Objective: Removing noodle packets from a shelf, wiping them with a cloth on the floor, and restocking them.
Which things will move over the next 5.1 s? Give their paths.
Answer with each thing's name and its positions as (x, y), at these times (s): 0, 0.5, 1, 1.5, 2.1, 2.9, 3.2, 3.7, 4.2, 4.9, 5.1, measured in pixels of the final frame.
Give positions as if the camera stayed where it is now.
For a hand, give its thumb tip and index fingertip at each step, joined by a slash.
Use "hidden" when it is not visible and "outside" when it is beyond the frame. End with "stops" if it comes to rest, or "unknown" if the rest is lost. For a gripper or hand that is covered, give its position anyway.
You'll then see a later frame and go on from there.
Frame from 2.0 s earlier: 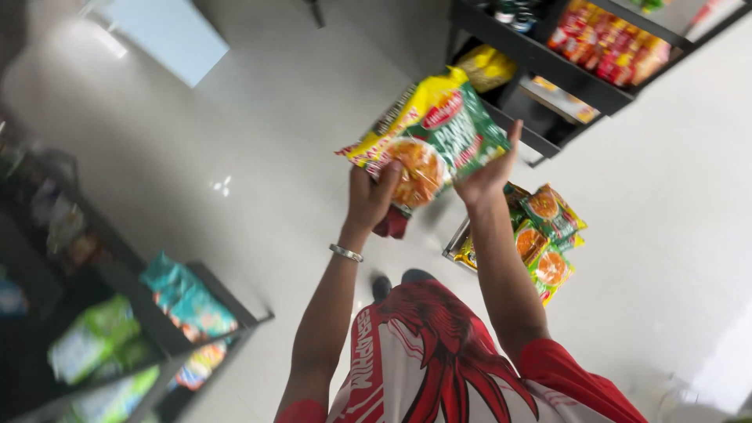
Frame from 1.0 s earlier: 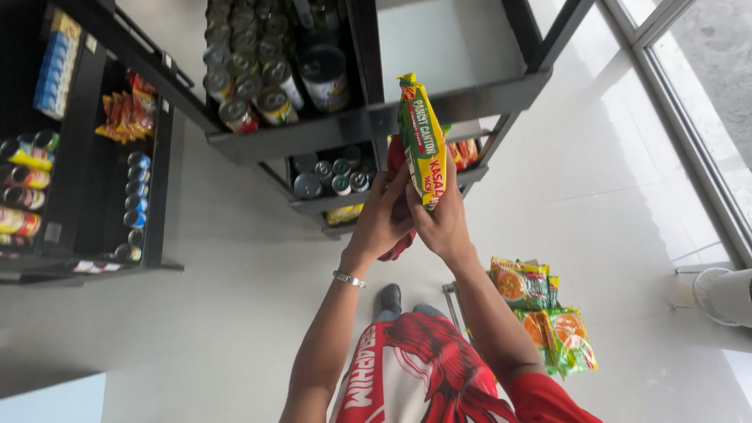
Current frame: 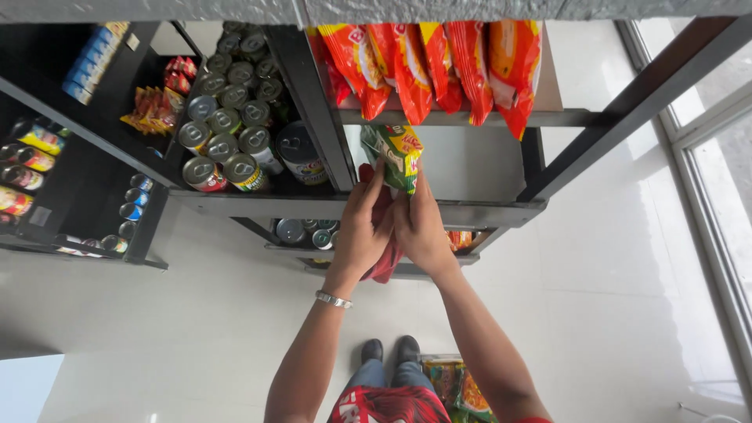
dark red cloth: (382, 235) (360, 250) (359, 262) (388, 246) outside outside outside outside outside outside outside
green and yellow Pancit Canton packet: (395, 156) (364, 151) (362, 155) (366, 142) stops
green and yellow Pancit Canton packet: (497, 390) (497, 390) (497, 390) (497, 390) (497, 390) (495, 383) (490, 383) hidden hidden outside outside
left hand: (393, 207)/(379, 161) (362, 230)/(354, 193) (359, 257)/(368, 223) (374, 242)/(373, 205) outside/(541, 416) (473, 391)/(465, 388) (474, 387)/(470, 375) outside outside outside outside
right hand: (402, 201)/(407, 149) (367, 181)/(374, 148) (372, 132)/(383, 114) (442, 213)/(441, 189) outside outside outside outside outside outside outside

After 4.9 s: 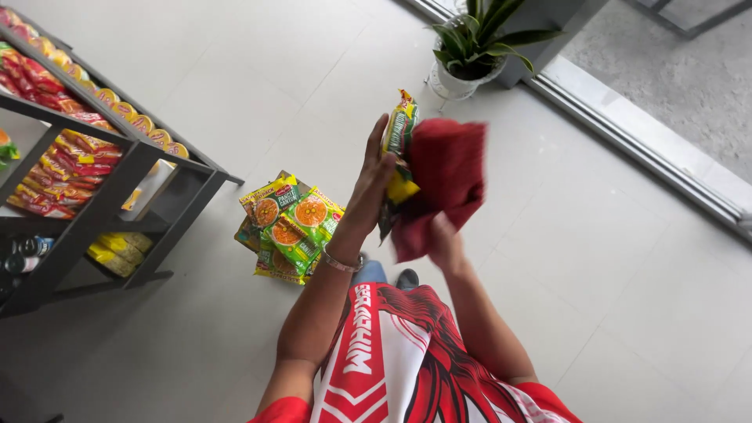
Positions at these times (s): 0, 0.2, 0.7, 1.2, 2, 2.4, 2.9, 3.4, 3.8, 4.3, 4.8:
dark red cloth: (439, 182) (410, 96) outside outside outside outside outside outside outside outside outside
green and yellow Pancit Canton packet: (397, 153) (368, 144) outside outside outside outside outside outside outside outside outside
left hand: (408, 162)/(390, 119) (364, 126)/(382, 118) (307, 4)/outside outside outside outside outside outside outside outside outside
right hand: (448, 207)/(430, 188) (390, 152)/(403, 100) (332, 16)/outside outside outside outside outside outside outside outside outside

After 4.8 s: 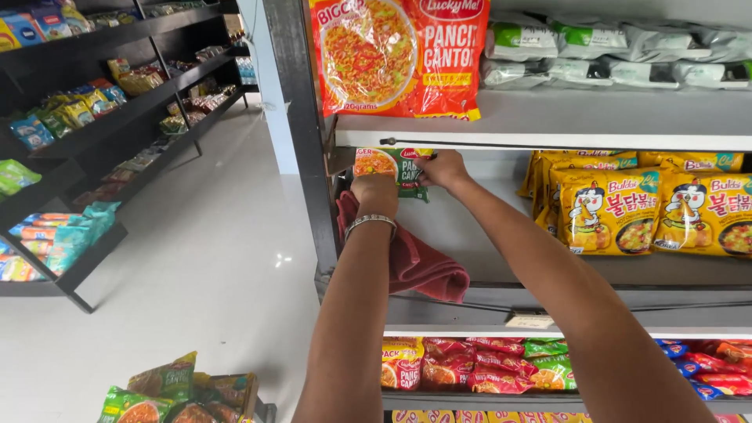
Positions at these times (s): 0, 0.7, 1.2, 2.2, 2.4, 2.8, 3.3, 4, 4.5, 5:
dark red cloth: (417, 261) (421, 270) outside outside outside outside outside outside outside outside
green and yellow Pancit Canton packet: (206, 414) (206, 414) (206, 414) (206, 414) outside outside outside outside outside outside
left hand: (388, 190)/(386, 189) (396, 205)/(391, 197) (442, 373)/(441, 360) outside outside outside outside outside outside outside
right hand: (417, 159)/(422, 158) (421, 167)/(430, 155) outside/(440, 331) outside outside outside outside outside outside outside

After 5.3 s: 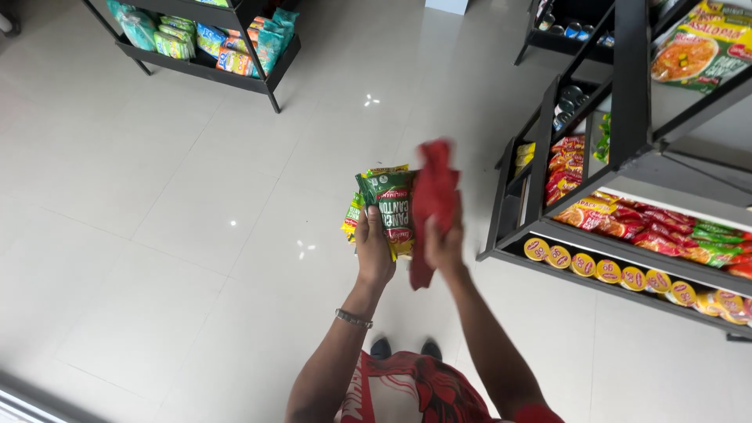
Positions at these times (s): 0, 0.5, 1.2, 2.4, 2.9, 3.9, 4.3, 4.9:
dark red cloth: (434, 206) (481, 226) (437, 211) (443, 190) (444, 191) (612, 376) (691, 380) (626, 278)
green and yellow Pancit Canton packet: (392, 209) (443, 207) (395, 205) (403, 199) (417, 209) (663, 308) outside (719, 241)
left hand: (370, 208)/(382, 198) (392, 198)/(388, 188) (383, 226)/(391, 205) (381, 218)/(394, 198) (409, 226)/(417, 205) (632, 314)/(619, 289) (745, 376)/(750, 327) (658, 253)/(655, 240)
right hand: (433, 217)/(450, 190) (471, 227)/(484, 206) (434, 220)/(427, 215) (442, 194)/(442, 178) (446, 195)/(457, 165) (676, 339)/(651, 305) outside (739, 241)/outside

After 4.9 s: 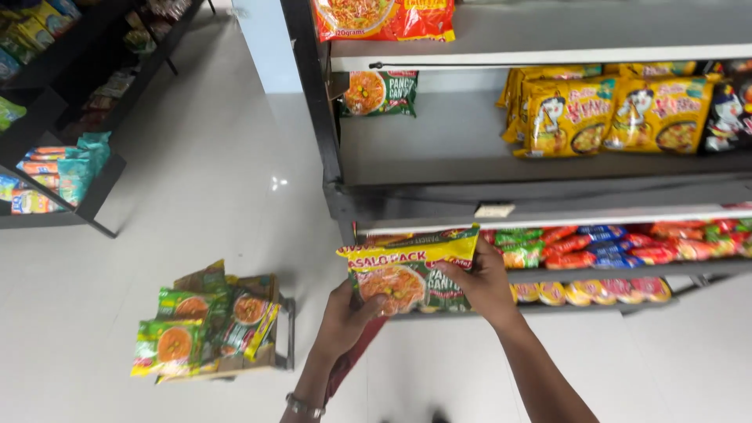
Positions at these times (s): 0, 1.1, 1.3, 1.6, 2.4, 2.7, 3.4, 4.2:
dark red cloth: (356, 350) (406, 260) (398, 255) (395, 247) (397, 200) (398, 200) (434, 233) outside
green and yellow Pancit Canton packet: (411, 274) (417, 229) (412, 219) (417, 144) (386, 88) (391, 90) (385, 91) (385, 91)
left hand: (382, 303)/(381, 286) (390, 244)/(384, 223) (386, 235)/(378, 216) (380, 228)/(363, 212) (393, 140)/(386, 138) (386, 142)/(381, 140) (457, 176)/(457, 162) outside/(133, 417)
right hand: (443, 263)/(449, 242) (449, 232)/(447, 203) (441, 219)/(442, 192) (460, 134)/(461, 116) (412, 88)/(423, 57) (419, 83)/(426, 68) (460, 198)/(452, 155) outside

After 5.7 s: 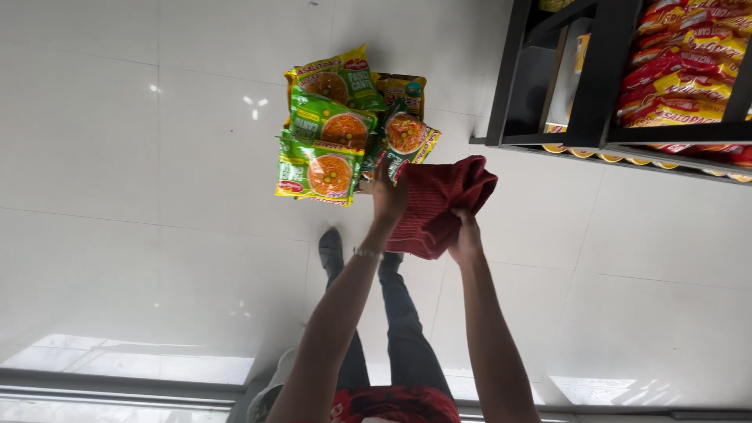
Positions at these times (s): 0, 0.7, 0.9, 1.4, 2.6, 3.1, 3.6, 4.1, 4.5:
dark red cloth: (437, 206) (444, 174) (448, 168) (461, 205) outside (449, 341) (412, 398) (466, 366) (497, 377)
green and yellow Pancit Canton packet: (401, 143) (416, 148) (428, 152) (406, 212) (384, 349) (368, 383) (349, 357) (362, 349) (365, 421)
left hand: (400, 173)/(390, 156) (409, 159)/(390, 143) (439, 173)/(422, 155) (422, 247)/(424, 215) outside outside outside outside/(331, 421) outside
right hand: (456, 210)/(450, 198) (448, 175)/(438, 166) (449, 180)/(439, 174) (466, 227)/(473, 195) outside/(459, 404) (439, 391)/(414, 324) outside/(410, 392) (434, 406)/(444, 332) (472, 417)/(465, 351)

